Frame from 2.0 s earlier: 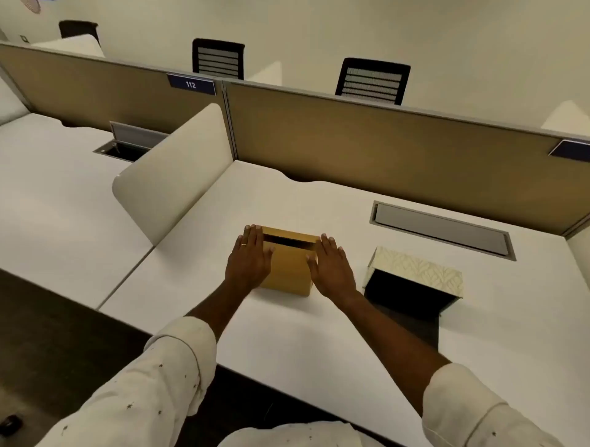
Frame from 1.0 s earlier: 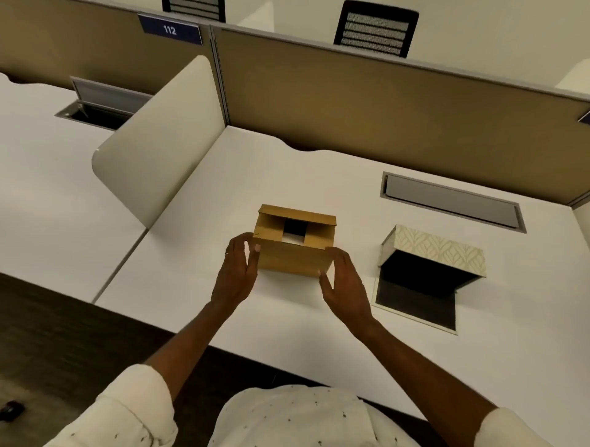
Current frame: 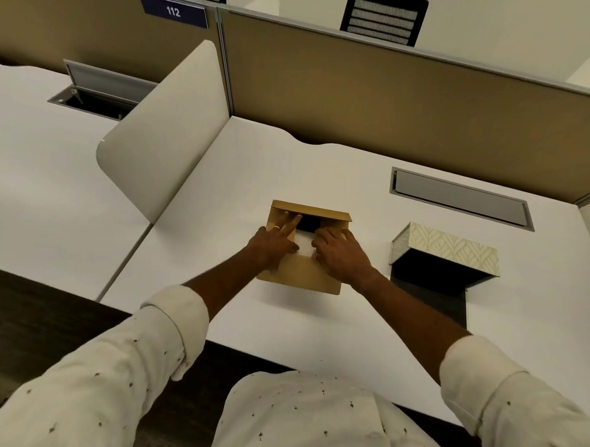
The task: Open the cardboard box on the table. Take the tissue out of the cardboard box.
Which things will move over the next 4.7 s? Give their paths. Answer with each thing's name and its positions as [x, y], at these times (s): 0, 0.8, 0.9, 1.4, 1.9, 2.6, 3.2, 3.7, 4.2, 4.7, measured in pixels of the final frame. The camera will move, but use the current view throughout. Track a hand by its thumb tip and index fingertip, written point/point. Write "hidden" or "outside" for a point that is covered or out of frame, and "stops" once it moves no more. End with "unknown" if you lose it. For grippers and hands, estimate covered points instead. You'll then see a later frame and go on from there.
brown cardboard box: [306, 247] [310, 244] [310, 243] [317, 249] [315, 252] [316, 238] [320, 229] [319, 223] [313, 212] [313, 212]
left hand: [273, 270]/[296, 247] [276, 276]/[262, 219] [280, 275]/[262, 221] [293, 285]/[274, 228] [288, 288]/[284, 236] [287, 285]/[278, 234] [287, 282]/[277, 234] [293, 281]/[280, 227] [300, 257]/[295, 233] [313, 258]/[298, 243]
right hand: [316, 252]/[317, 246] [364, 246]/[369, 245] [361, 250]/[365, 246] [337, 259]/[355, 242] [342, 254]/[350, 230] [330, 231]/[341, 209] [320, 223]/[315, 220] [300, 242]/[310, 239] [316, 260]/[322, 248] [319, 262]/[325, 252]

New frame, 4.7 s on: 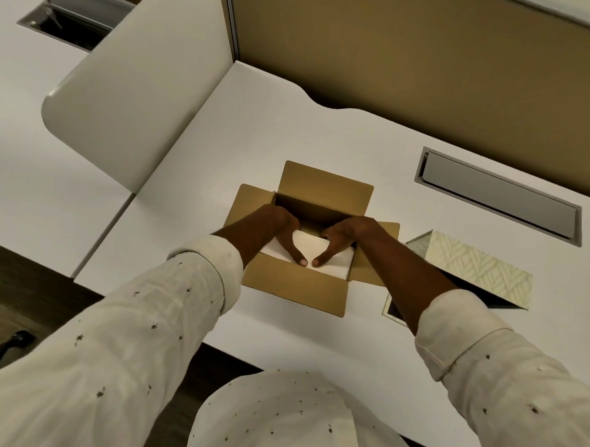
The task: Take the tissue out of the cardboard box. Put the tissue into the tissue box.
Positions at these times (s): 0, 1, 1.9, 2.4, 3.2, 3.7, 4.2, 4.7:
stack of white tissues: [309, 251] [305, 263] [298, 270] [291, 247] [288, 224] [281, 214] [299, 235] [400, 309]
left hand: [308, 262]/[296, 236] [303, 271]/[295, 243] [295, 282]/[293, 256] [275, 260]/[295, 221] [267, 239]/[284, 192] [250, 229]/[253, 186] [265, 213]/[274, 213] [364, 277]/[353, 253]
right hand: [315, 265]/[325, 248] [314, 276]/[315, 255] [307, 282]/[306, 266] [297, 265]/[303, 229] [312, 250]/[318, 209] [306, 239]/[334, 187] [337, 234]/[344, 221] [431, 307]/[422, 289]

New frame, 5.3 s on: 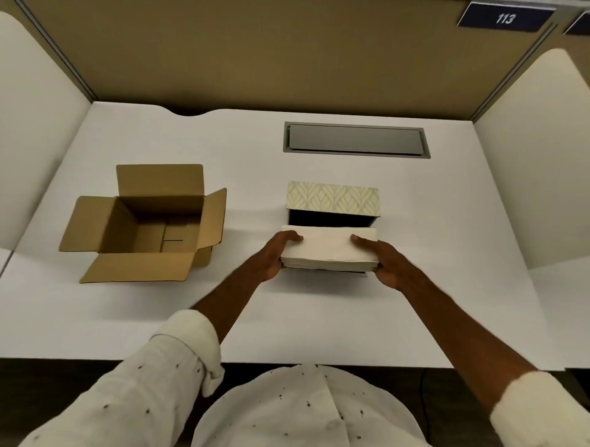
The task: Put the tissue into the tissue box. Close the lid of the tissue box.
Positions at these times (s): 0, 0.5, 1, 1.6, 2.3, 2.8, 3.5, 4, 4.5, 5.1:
stack of white tissues: [329, 249] [334, 237] [336, 238] [332, 238] [333, 238] [333, 238] [341, 236] [338, 238] [339, 243] [339, 255]
patterned tissue box with hinged lid: [332, 214] [332, 214] [332, 214] [332, 214] [332, 214] [332, 214] [332, 214] [330, 215] [331, 222] [332, 231]
left hand: [304, 241]/[303, 240] [309, 233]/[308, 231] [297, 217]/[292, 223] [294, 215]/[288, 227] [295, 223]/[287, 232] [296, 222]/[288, 232] [332, 271]/[335, 256] [331, 253]/[343, 240] [326, 262]/[340, 247] [317, 275]/[324, 258]
right hand: [350, 239]/[346, 241] [356, 233]/[355, 233] [365, 234]/[367, 234] [363, 237]/[368, 233] [365, 238]/[367, 234] [365, 237]/[368, 234] [396, 207]/[400, 198] [355, 208]/[359, 183] [356, 224]/[361, 200] [358, 244]/[363, 221]

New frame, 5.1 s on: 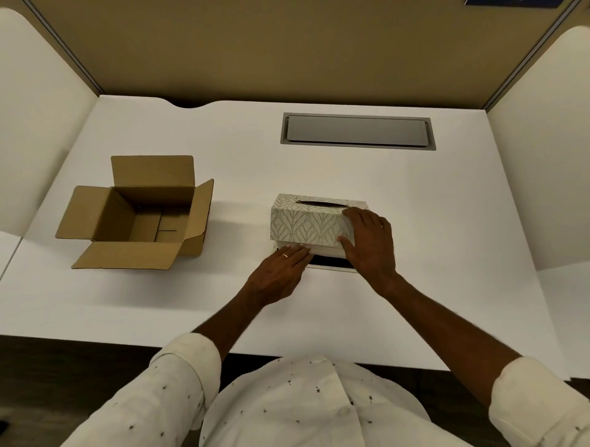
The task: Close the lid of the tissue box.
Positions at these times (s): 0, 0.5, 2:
stack of white tissues: [318, 250] [320, 231] [320, 231]
patterned tissue box with hinged lid: [318, 226] [320, 234] [318, 239]
left hand: [300, 270]/[308, 253] [297, 256]/[300, 229] [308, 270]/[303, 241]
right hand: [342, 239]/[348, 215] [348, 257]/[343, 236] [328, 276]/[340, 250]

